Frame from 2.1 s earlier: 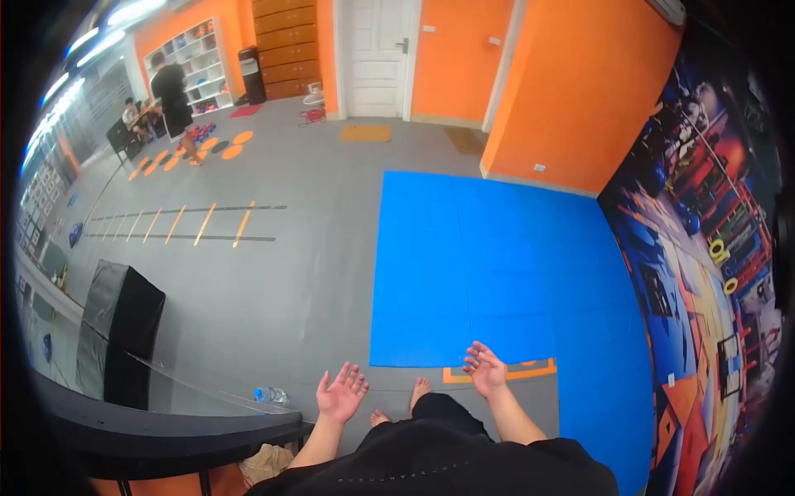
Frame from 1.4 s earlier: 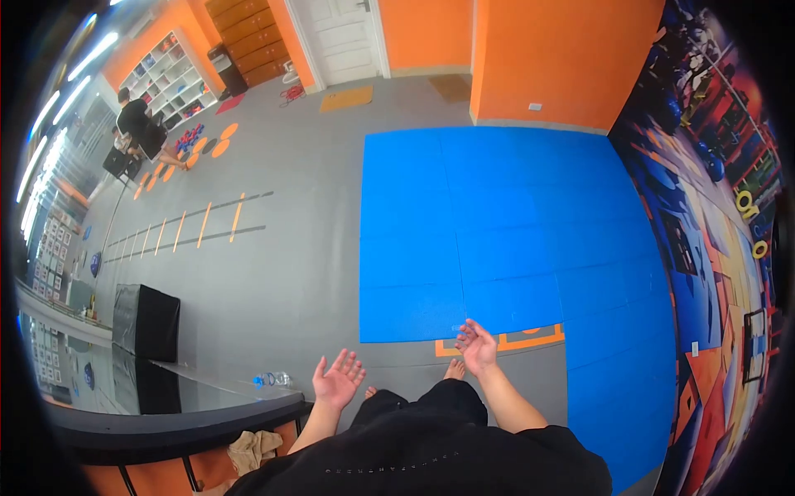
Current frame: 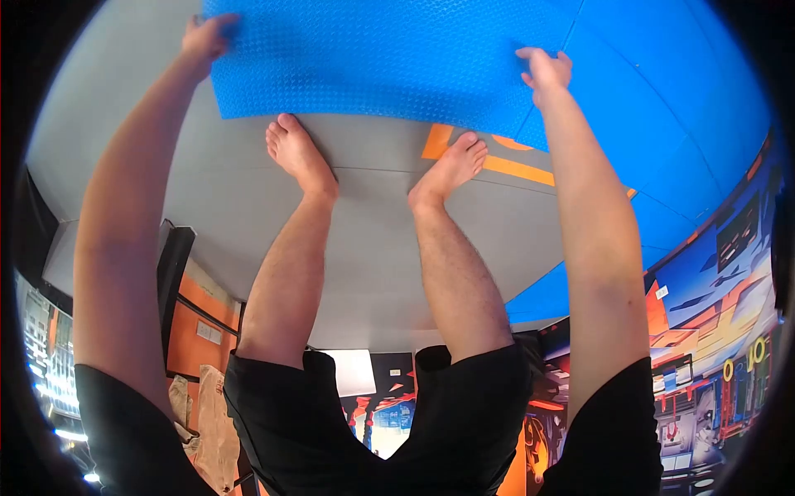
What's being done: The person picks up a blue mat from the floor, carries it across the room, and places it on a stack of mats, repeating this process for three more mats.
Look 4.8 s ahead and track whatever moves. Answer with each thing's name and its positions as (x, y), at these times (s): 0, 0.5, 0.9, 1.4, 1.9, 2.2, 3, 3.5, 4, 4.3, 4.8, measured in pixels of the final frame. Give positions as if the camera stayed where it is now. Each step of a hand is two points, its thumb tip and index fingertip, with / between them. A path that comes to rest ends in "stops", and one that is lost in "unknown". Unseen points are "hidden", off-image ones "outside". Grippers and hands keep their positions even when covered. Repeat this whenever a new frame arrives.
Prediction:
blue folding foam mat: (385, 50) (370, 42) (343, 111) (364, 30) (216, 4) outside (159, 29) hidden hidden hidden (677, 462)
left hand: (248, 24)/(225, 30) (168, 80)/(166, 68) (107, 153)/(93, 108) (283, 116)/(275, 118) (120, 165)/(128, 140) (141, 58)/(124, 37) (286, 165)/(282, 130) unknown
right hand: (518, 52)/(560, 58) (549, 95)/(565, 87) (615, 180)/(620, 151) (519, 42)/(538, 44) (554, 186)/(574, 166) (563, 102)/(575, 95) (466, 129)/(474, 96) outside unknown

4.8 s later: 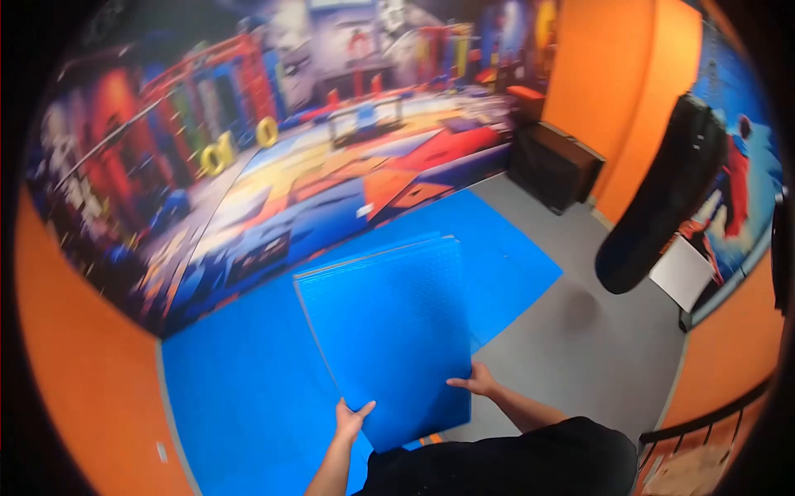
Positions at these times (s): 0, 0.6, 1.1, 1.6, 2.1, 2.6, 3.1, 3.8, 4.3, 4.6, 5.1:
blue folding foam mat: (391, 337) (537, 249) (524, 167) (574, 148) (577, 134) (564, 116) (562, 124) (554, 130) (557, 143) (564, 131) hidden
left hand: (370, 401)/(356, 390) (478, 272)/(479, 257) (495, 200)/(491, 198) (548, 164)/(548, 164) (558, 149)/(556, 145) (558, 135)/(554, 137) (559, 137)/(555, 141) (556, 143)/(550, 146) (578, 191)/(577, 197) (599, 205)/(597, 209) (587, 181)/(583, 183)
right hand: (448, 384)/(451, 366) (522, 308)/(533, 308) (537, 215)/(546, 214) (574, 180)/(582, 182) (588, 163)/(596, 162) (587, 130)/(590, 127) (579, 129)/(579, 126) (562, 136)/(564, 133) (568, 143)/(575, 145) (558, 146)/(556, 143) (567, 173)/(563, 174)

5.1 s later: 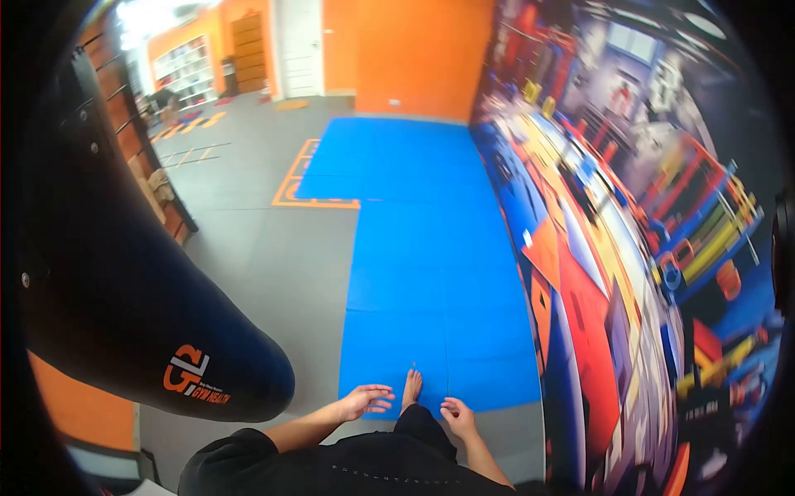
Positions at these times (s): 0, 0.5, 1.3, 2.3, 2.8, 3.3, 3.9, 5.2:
blue folding foam mat: (333, 159) (333, 159) (333, 159) (333, 159) (333, 159) (333, 159) (328, 191) (325, 171)
left hand: (383, 391)/(389, 389) (317, 282)/(324, 282) unknown
right hand: (441, 409)/(445, 398) (376, 256)/(372, 256) unknown

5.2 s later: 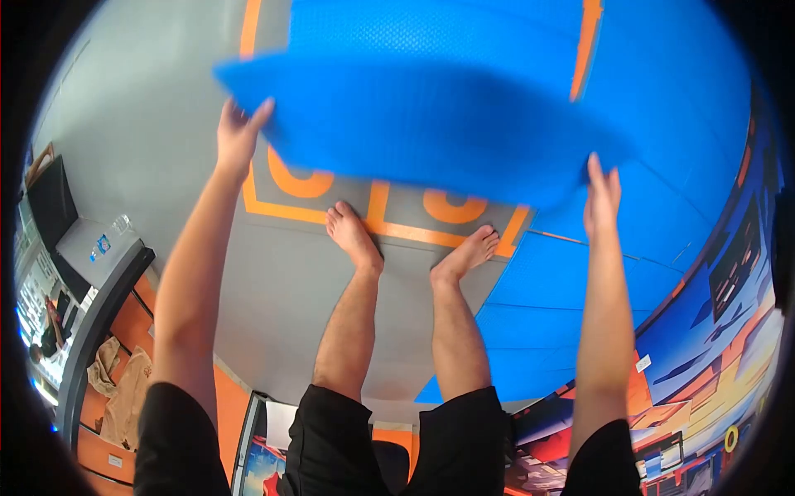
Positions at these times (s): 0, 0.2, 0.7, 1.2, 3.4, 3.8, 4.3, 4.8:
blue folding foam mat: (422, 124) (424, 110) (417, 130) (438, 93) hidden outside outside outside
left hand: (273, 108)/(258, 93) (322, 139)/(311, 137) (268, 166)/(264, 139) (270, 97)/(257, 76) unknown
right hand: (585, 164)/(597, 156) (546, 140)/(564, 130) (553, 218)/(562, 206) (574, 176)/(586, 168) unknown

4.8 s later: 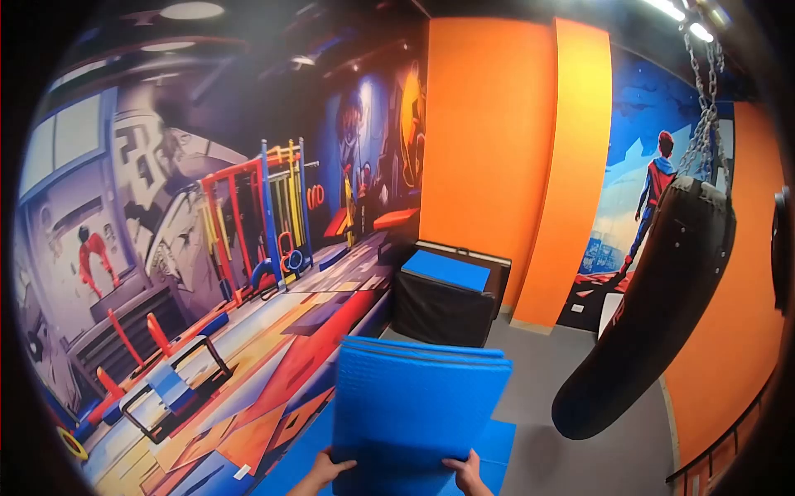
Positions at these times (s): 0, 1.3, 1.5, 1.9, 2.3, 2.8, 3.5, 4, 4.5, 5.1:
blue folding foam mat: (416, 409) (493, 260) (474, 255) (447, 253) (442, 268) (447, 272) (417, 266) stops
blue folding foam mat: (497, 449) (497, 449) (497, 449) (497, 449) (497, 449) (497, 449) (497, 449) (497, 449) (497, 449) (463, 445)
left hand: (355, 463)/(349, 450) (474, 278)/(468, 276) (465, 276)/(460, 275) (449, 269)/(445, 277) (445, 277)/(441, 285) (450, 276)/(444, 284) (513, 347)/(512, 351) (536, 370)/(536, 371) (522, 398)/(522, 399) (498, 446)/(504, 454)
right hand: (443, 463)/(452, 445) (515, 268)/(523, 260) (497, 249)/(500, 240) (461, 244)/(461, 238) (452, 263)/(453, 257) (452, 257)/(451, 252) (482, 309)/(477, 311) (472, 330)/(466, 333) (446, 393)/(442, 396) (430, 428)/(416, 428)

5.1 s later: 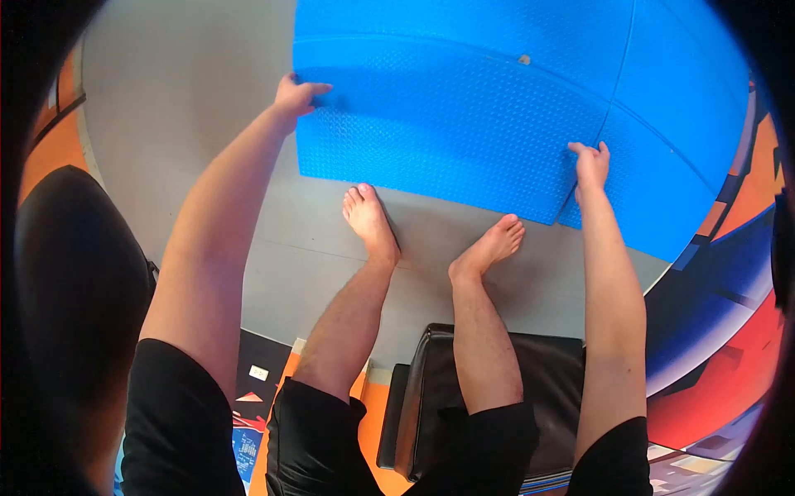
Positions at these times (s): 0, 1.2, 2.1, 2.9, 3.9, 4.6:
blue folding foam mat: (447, 93) (458, 20) (423, 115) (431, 72) (740, 372) outside
left hand: (327, 91)/(305, 74) (245, 16)/(248, 13) (364, 188)/(368, 193) (332, 107)/(308, 107) outside unknown
right hand: (571, 143)/(598, 142) (682, 98)/(689, 92) (569, 186)/(583, 173) (538, 196)/(544, 192) (547, 480)/(576, 446) outside

